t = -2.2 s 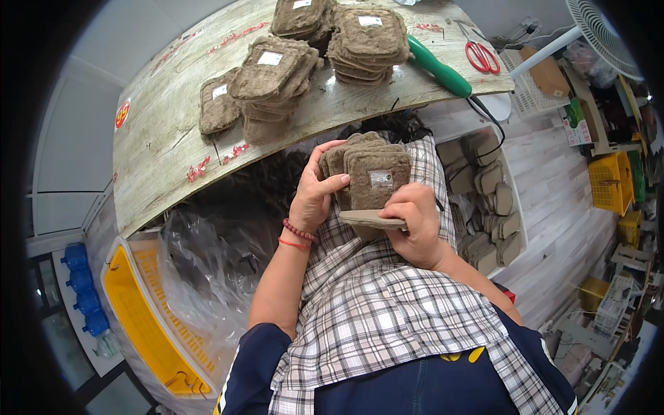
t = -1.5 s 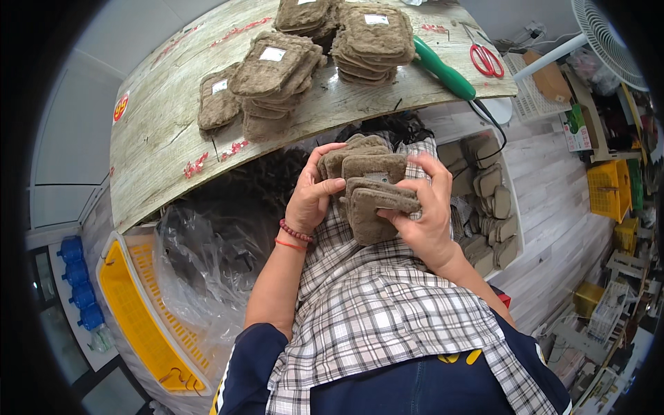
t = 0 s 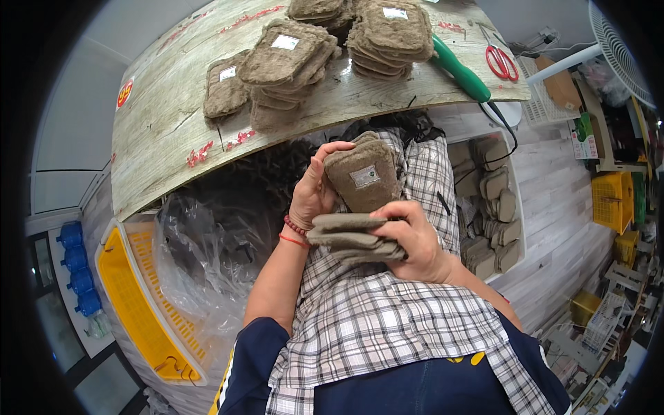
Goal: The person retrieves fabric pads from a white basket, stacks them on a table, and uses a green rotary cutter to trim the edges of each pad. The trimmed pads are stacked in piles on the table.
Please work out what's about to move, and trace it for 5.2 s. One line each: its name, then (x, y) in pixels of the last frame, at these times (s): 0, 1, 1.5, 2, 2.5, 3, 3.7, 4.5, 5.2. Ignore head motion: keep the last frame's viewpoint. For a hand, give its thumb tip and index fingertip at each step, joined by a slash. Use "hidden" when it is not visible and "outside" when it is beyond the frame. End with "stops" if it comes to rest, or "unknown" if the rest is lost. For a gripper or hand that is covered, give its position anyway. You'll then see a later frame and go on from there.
stack of trimmed brown fabric pads: (360, 202) (359, 212) (359, 215) (357, 217) (356, 219) (356, 223) (367, 205) (406, 215) (428, 187)
left hand: (318, 156)/(350, 146) (323, 169)/(348, 152) (324, 168)/(349, 161) (319, 166)/(350, 163) (315, 166)/(351, 169) (319, 166)/(353, 156) (291, 187)/(341, 150) (410, 238)/(388, 163) (408, 228)/(378, 161)
right hand: (379, 246)/(376, 224) (377, 259)/(372, 226) (378, 257)/(375, 222) (375, 263)/(387, 203) (380, 258)/(377, 212) (376, 262)/(374, 223) (372, 245)/(405, 170) (365, 250)/(392, 169) (404, 213)/(434, 154)

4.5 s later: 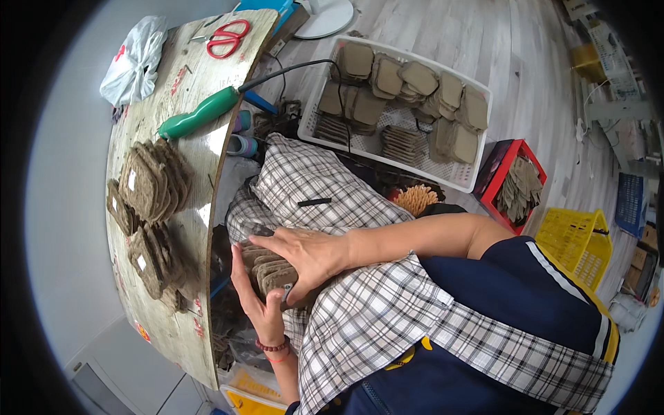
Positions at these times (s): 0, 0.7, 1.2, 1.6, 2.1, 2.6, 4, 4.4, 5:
stack of trimmed brown fabric pads: (270, 272) (264, 232) (299, 203) (310, 204) (329, 183) (420, 113) (398, 128) (406, 117) (406, 117)
left hand: (277, 293)/(234, 250) (278, 279)/(236, 248) (310, 236)/(243, 200) (301, 227)/(308, 177) (330, 211)/(322, 174) (329, 203)/(320, 176) (336, 224)/(349, 205) stops
right hand: (292, 303)/(254, 232) (273, 266)/(258, 188) (336, 234)/(305, 185) (341, 229)/(303, 156) (337, 202)/(323, 151) (431, 128)/(437, 106) (413, 139)/(411, 113) (391, 149)/(386, 138) (342, 153)/(336, 127)

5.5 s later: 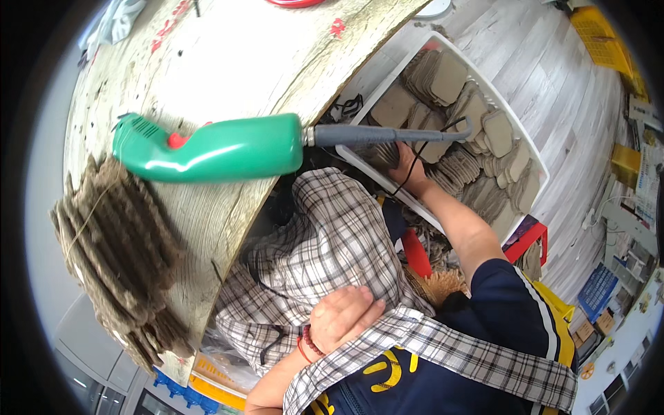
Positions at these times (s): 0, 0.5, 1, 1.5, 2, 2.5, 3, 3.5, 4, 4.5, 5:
small stack of trimmed brown fabric pads: (382, 155) (461, 212) (241, 394) (256, 374) (253, 383) (252, 394) (254, 400) (256, 398) (258, 399) (272, 399) (293, 358)
left hand: (369, 314)/(381, 301) (374, 295)/(381, 282) (247, 336)/(233, 298) (247, 317)/(256, 284) (245, 341)/(255, 288) (248, 344)/(256, 292) (241, 339)/(259, 298) (251, 335)/(262, 302) (248, 335)/(264, 303) (249, 377)/(243, 323) (278, 338)/(257, 318)
right hand: (390, 171)/(399, 142) (455, 199)/(471, 178) (296, 354)/(272, 351) (285, 321)/(266, 326) (306, 326)/(296, 337) (314, 339)/(286, 350) (322, 345)/(287, 353) (321, 343)/(298, 344) (324, 344)/(286, 344) (309, 343)/(277, 295) (291, 347)/(266, 301)

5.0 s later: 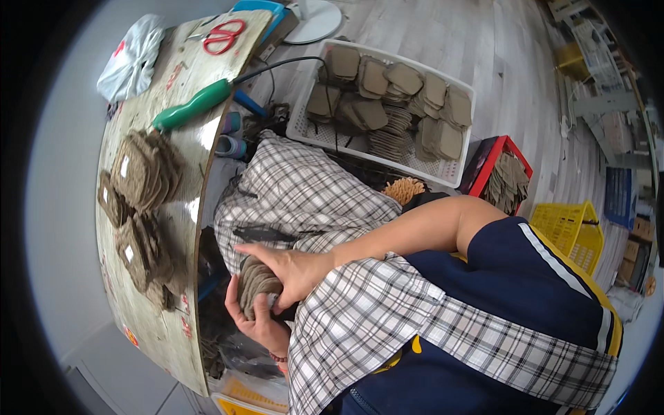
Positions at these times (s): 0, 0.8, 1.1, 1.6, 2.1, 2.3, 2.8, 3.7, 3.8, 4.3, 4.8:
small stack of trimmed brown fabric pads: (259, 285) (392, 123) (430, 150) (419, 157) (418, 160) (417, 162) (422, 173) stops
thick stack of untrimmed brown fabric pads: (447, 140) (447, 140) (447, 140) (447, 140) (447, 140) (447, 140) (447, 140) (453, 147) (454, 146) (455, 150) (456, 158)
left hand: (257, 293)/(235, 277) (326, 165)/(307, 133) (310, 176)/(306, 155) (311, 179)/(310, 159) (311, 181)/(310, 164) (309, 185)/(309, 167) (310, 189)/(311, 170) (307, 201)/(306, 183) stops
right hand: (277, 309)/(233, 243) (364, 167)/(373, 127) (432, 171)/(429, 151) (422, 179)/(418, 162) (422, 179)/(416, 166) (427, 181)/(423, 168) (455, 154)/(445, 170) (463, 157)/(454, 165) (465, 157)/(455, 164) (460, 160)/(455, 166) (464, 169)/(457, 174)

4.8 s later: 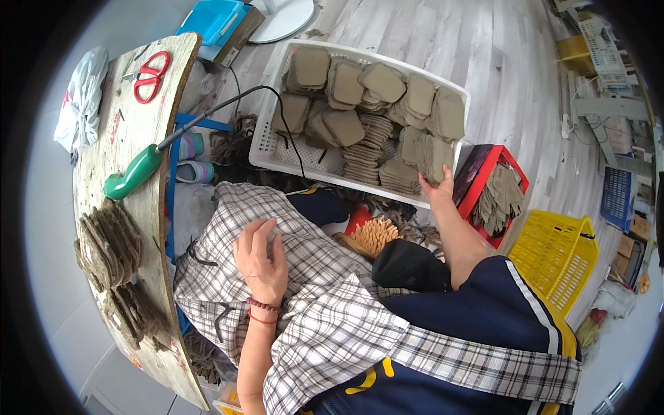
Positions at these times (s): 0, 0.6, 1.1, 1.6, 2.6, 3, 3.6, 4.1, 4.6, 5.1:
thick stack of untrimmed brown fabric pads: (436, 158) (331, 170) (275, 173) (290, 174) (301, 178) (301, 178) (297, 172) (282, 175) (203, 346) (160, 373)
stack of untrimmed brown fabric pads: (410, 145) (410, 145) (410, 145) (410, 145) (413, 145) (407, 142) (419, 145) (423, 151) (238, 243) (203, 375)
left hand: (275, 237)/(273, 221) (324, 197)/(289, 158) (260, 186)/(253, 164) (269, 203)/(269, 188) (278, 209)/(278, 197) (280, 209)/(279, 197) (278, 202)/(282, 188) (278, 183)/(286, 164) (206, 353)/(176, 295) (156, 376)/(153, 373)
right hand: (444, 163)/(438, 166) (366, 172)/(356, 158) (371, 158)/(365, 145) (420, 173)/(436, 161) (419, 157)/(431, 163) (416, 158)/(426, 159) (425, 169)/(447, 170) (437, 164)/(459, 156) (328, 165)/(336, 104) (253, 295)/(226, 264)

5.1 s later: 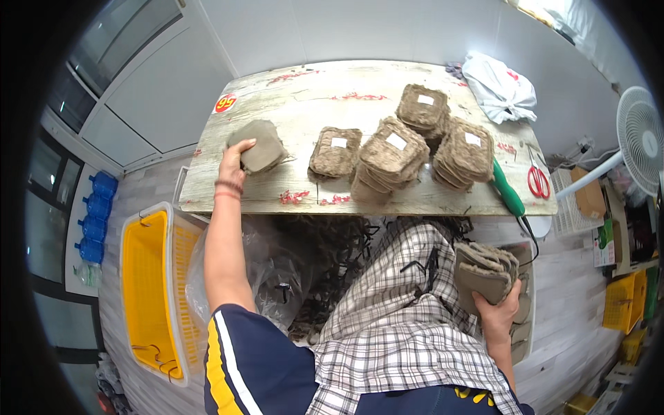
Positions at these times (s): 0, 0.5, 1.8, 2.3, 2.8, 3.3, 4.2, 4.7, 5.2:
thick stack of untrimmed brown fabric pads: (256, 146) (353, 74) (368, 91) stops
stack of untrimmed brown fabric pads: (485, 274) (482, 275) (412, 227) (345, 238) (342, 240) (274, 191) (301, 133) stops
green electric cutter: (506, 190) (506, 190) (506, 190) (506, 190) (506, 190) (506, 190) (500, 175) (508, 191) (507, 257)
left hand: (251, 138)/(245, 132) (358, 85)/(386, 65) (419, 270)/(409, 225) (318, 240)/(337, 223) (323, 246)/(327, 227) (273, 198)/(264, 179) (270, 122)/(266, 122) (405, 161)/(392, 134) (385, 152)/(385, 127)
right hand: (478, 292)/(503, 274) (474, 294)/(501, 277) (430, 253)/(448, 223) (365, 266)/(364, 238) (343, 262)/(377, 211) (386, 265)/(387, 238) (499, 190)/(510, 172) (504, 193)/(507, 194) (510, 261)/(502, 261)

